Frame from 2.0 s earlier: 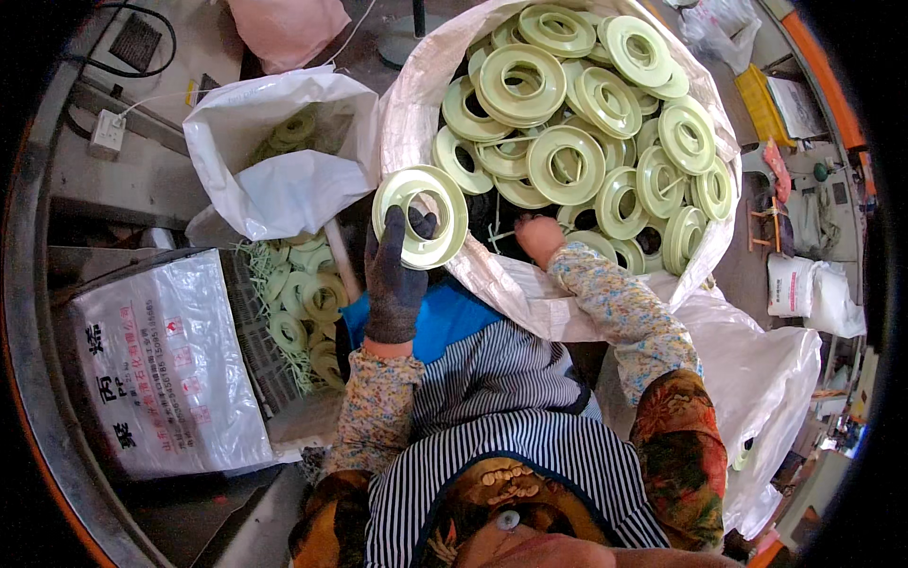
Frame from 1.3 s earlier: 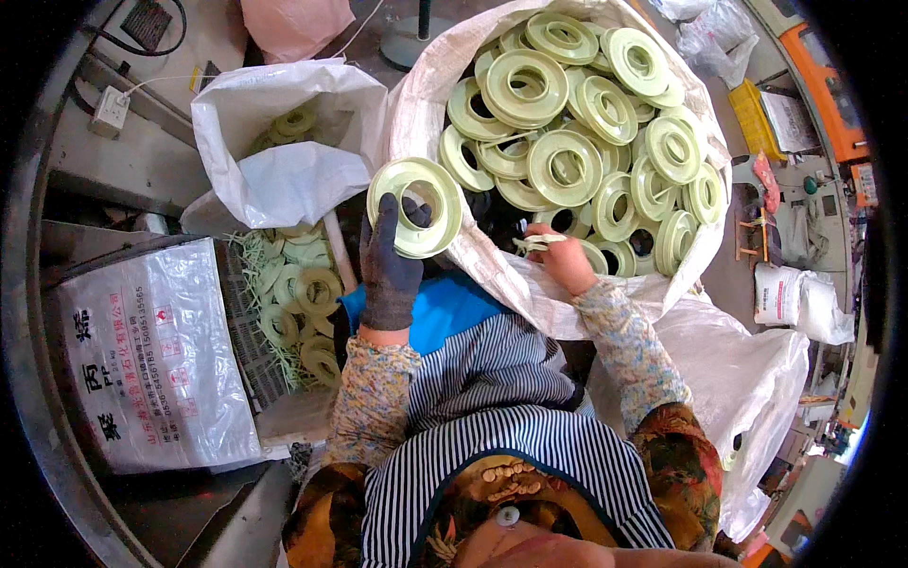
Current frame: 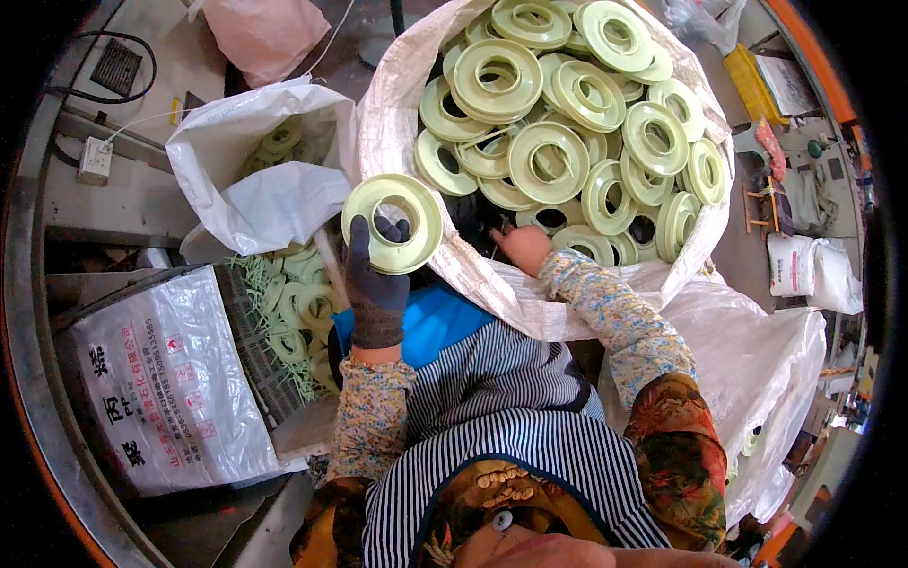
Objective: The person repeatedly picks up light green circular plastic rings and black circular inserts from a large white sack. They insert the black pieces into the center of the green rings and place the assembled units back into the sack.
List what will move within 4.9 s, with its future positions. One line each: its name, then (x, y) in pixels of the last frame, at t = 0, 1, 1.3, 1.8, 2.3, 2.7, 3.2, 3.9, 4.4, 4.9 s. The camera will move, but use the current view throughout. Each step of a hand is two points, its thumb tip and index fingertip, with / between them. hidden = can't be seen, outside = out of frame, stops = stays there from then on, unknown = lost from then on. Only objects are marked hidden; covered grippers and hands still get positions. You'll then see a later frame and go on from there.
light green plastic ring: (392, 223) (398, 221) (396, 220) (395, 222) (406, 223) (406, 236) (472, 337) (482, 358) (487, 353) (482, 359)
black circular insert: hidden hidden hidden hidden hidden (486, 224) (499, 358) (504, 366) stops
light green plastic ring: (582, 250) (582, 250) (622, 204) (620, 239) stops
left hand: (380, 232)/(369, 211) (364, 220)/(380, 200) (374, 220)/(380, 200) (365, 222)/(375, 200) (368, 222)/(381, 202) (391, 243)/(393, 212) (479, 348)/(462, 329) (471, 359)/(471, 342) (476, 352)/(467, 315) (466, 349)/(480, 334)
right hand: (504, 243)/(498, 233) (484, 230)/(480, 225) (489, 238)/(485, 231) (505, 222)/(508, 214) (475, 218)/(478, 218) (479, 262)/(490, 244) (501, 378)/(511, 335) (524, 373)/(482, 373) (513, 384)/(496, 351) (508, 385)/(493, 353)

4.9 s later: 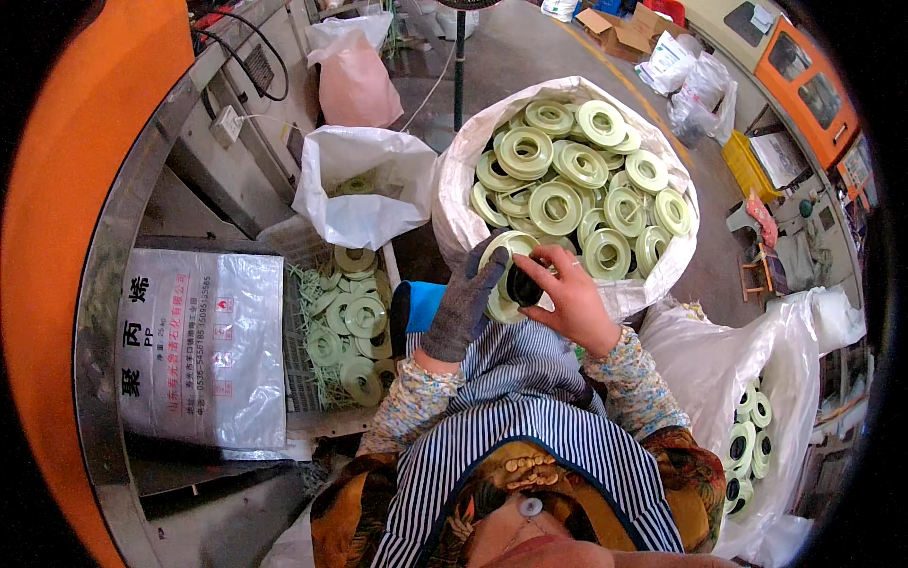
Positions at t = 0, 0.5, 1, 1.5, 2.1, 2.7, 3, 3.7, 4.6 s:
light green plastic ring: (491, 204) (491, 204) (491, 204) (491, 204) (494, 206) (516, 233) (530, 241) (541, 253) (548, 259)
black circular insert: hidden hidden hidden hidden hidden (524, 244) (535, 253) (545, 261) (548, 269)
left hand: (500, 282)/(512, 250) (509, 286)/(517, 252) (514, 284)/(521, 252) (486, 208)/(468, 189) (484, 219)/(486, 198) (500, 265)/(505, 220) (504, 273)/(516, 227) (520, 287)/(522, 238) (524, 297)/(525, 249)
right hand: (528, 310)/(520, 256) (526, 299)/(542, 256) (560, 276)/(561, 256) (644, 260)/(619, 239) (496, 260)/(496, 254) (524, 270)/(530, 226) (535, 282)/(536, 230) (538, 284)/(555, 228) (533, 284)/(555, 232)

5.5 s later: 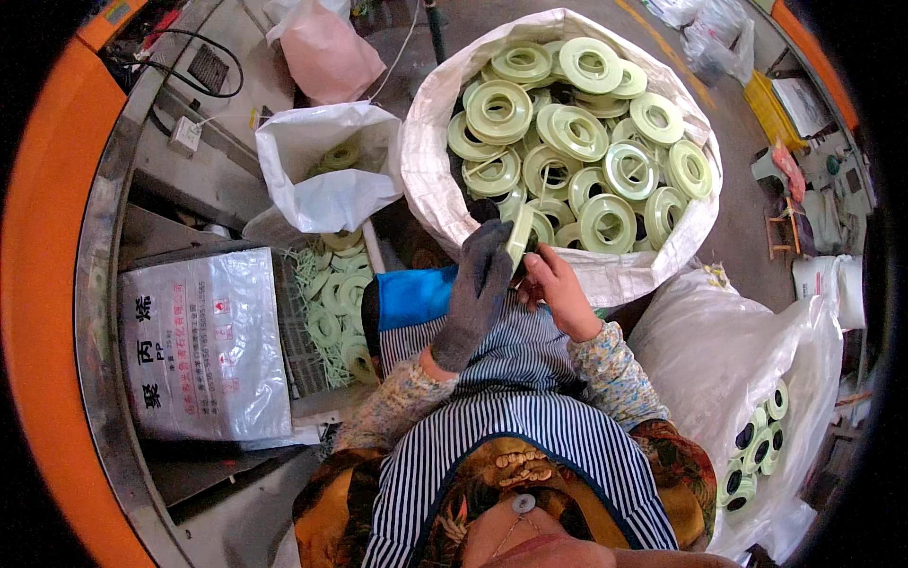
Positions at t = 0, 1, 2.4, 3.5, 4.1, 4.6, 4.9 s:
light green plastic ring: (518, 244) hidden (741, 490) (741, 490) (741, 490) hidden hidden
light green plastic ring: hidden (506, 209) (529, 247) (521, 246) (683, 226) hidden hidden
black circular insert: hidden hidden (548, 253) (541, 248) (682, 220) hidden hidden
left hand: (503, 259)/(504, 230) (522, 242)/(522, 227) (525, 266)/(538, 229) (522, 261)/(524, 222) (481, 234)/(466, 207) (495, 150)/(496, 119) (496, 142)/(505, 116)
right hand: (527, 257)/(523, 249) (516, 213)/(513, 199) (541, 281)/(555, 217) (527, 260)/(548, 218) (704, 243)/(688, 211) (461, 213)/(464, 209) (491, 226)/(500, 225)

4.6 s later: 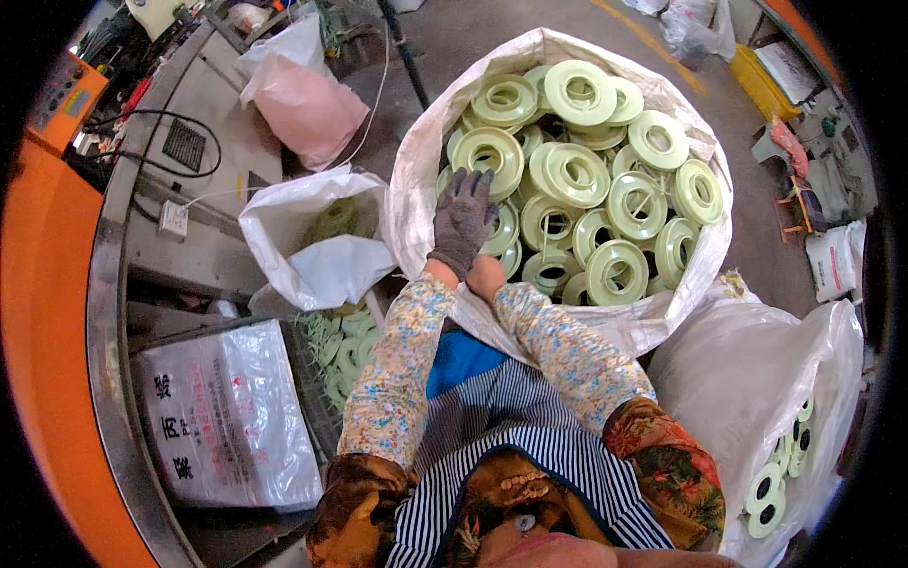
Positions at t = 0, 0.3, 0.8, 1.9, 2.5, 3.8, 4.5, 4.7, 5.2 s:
light green plastic ring: (487, 162) (477, 174) (472, 301) (493, 340) (559, 318) hidden hidden hidden hidden
black circular insert: hidden (491, 275) (492, 292) (515, 329) (556, 309) hidden hidden hidden hidden
light green plastic ring: (492, 226) (492, 226) (492, 226) (492, 226) (492, 226) (471, 247) (514, 316) (532, 304) (634, 291)
black circular insert: hidden hidden hidden hidden hidden (537, 261) (535, 316) (547, 318) (631, 291)
left hand: (486, 207)/(482, 173) (486, 197)/(491, 166) (458, 290)/(450, 253) (474, 327)/(496, 299) (519, 364)/(490, 304) (450, 252)/(451, 235) (507, 334)/(504, 288) (516, 349)/(508, 299) (492, 306)/(472, 272)
right hand: (462, 271)/(465, 265) (494, 286)/(503, 282) (491, 317)/(501, 300) (500, 355)/(527, 291) (580, 317)/(558, 301) (525, 289)/(532, 280) (522, 338)/(544, 286) (550, 308)/(542, 289) (663, 300)/(643, 287)

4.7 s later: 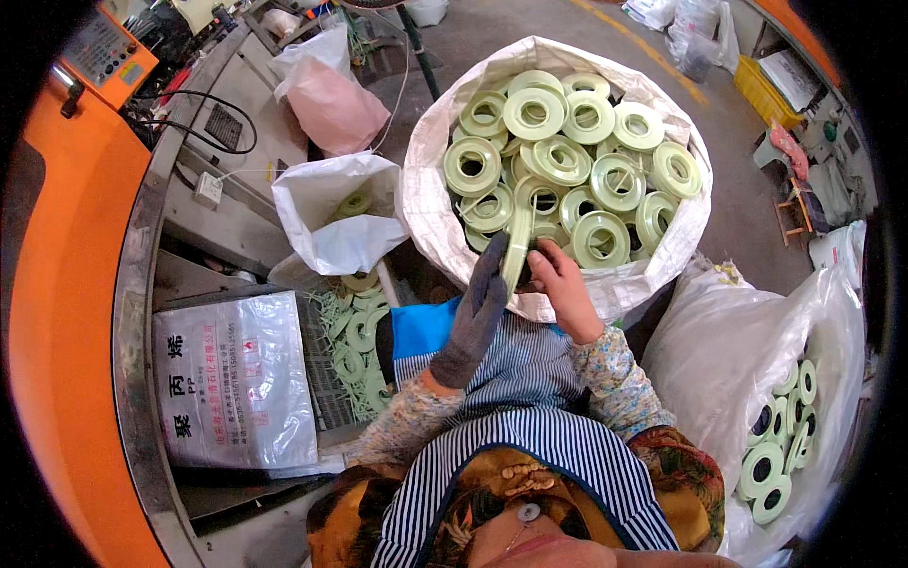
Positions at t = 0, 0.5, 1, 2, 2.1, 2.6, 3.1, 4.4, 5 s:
light green plastic ring: (518, 248) (617, 253) hidden hidden hidden hidden hidden hidden hidden
black circular insert: (531, 260) (613, 252) hidden hidden hidden hidden hidden hidden hidden
light green plastic ring: (487, 207) (487, 207) (485, 207) (490, 237) (486, 222) (515, 241) (511, 243) hidden hidden
black circular insert: hidden hidden hidden (513, 241) (510, 244) (534, 250) (530, 251) hidden hidden
light green plastic ring: hidden (493, 228) (493, 228) (493, 228) (493, 228) (493, 228) (493, 228) (493, 235) (449, 198)
left hand: (501, 278)/(496, 241) (486, 260)/(470, 229) (492, 237)/(500, 207) (499, 254)/(487, 212) (497, 255)/(485, 214) (506, 261)/(500, 231) (502, 272)/(494, 238) (480, 234)/(469, 222) (430, 199)/(431, 194)
right hand: (533, 252)/(530, 242) (643, 258)/(625, 249) (518, 269)/(515, 266) (524, 231)/(523, 213) (525, 238)/(521, 217) (539, 245)/(526, 216) (524, 281)/(538, 213) (523, 271)/(523, 265) (481, 258)/(487, 254)

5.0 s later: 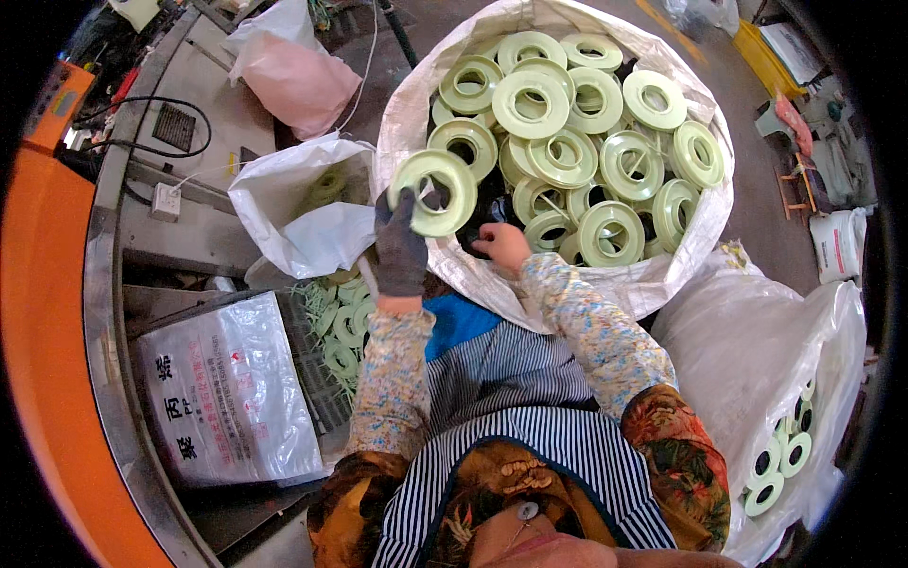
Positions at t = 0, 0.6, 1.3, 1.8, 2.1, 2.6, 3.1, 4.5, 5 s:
light green plastic ring: (433, 192) (470, 277) (525, 269) (849, 407) hidden hidden hidden hidden hidden
black circular insert: (477, 241) (493, 275) (522, 266) hidden hidden hidden hidden hidden hidden
light green plastic ring: (531, 104) (531, 104) (531, 104) (531, 104) (514, 135) (510, 111) (371, 287) (450, 412) (501, 335)
left hand: (409, 196)/(411, 187) (473, 301)/(456, 255) (474, 306)/(466, 264) (477, 209)/(463, 191) (500, 165)/(472, 143) (521, 169)/(525, 124) (382, 258)/(391, 238) (472, 323)/(458, 280) (490, 299)/(491, 275)
right hand: (473, 249)/(479, 242) (500, 304)/(488, 245) (556, 271)/(533, 252) (714, 274)/(680, 229) (507, 266)/(505, 250) (481, 223)/(480, 214) (479, 226)/(478, 206) (556, 268)/(505, 280) (526, 303)/(535, 256)

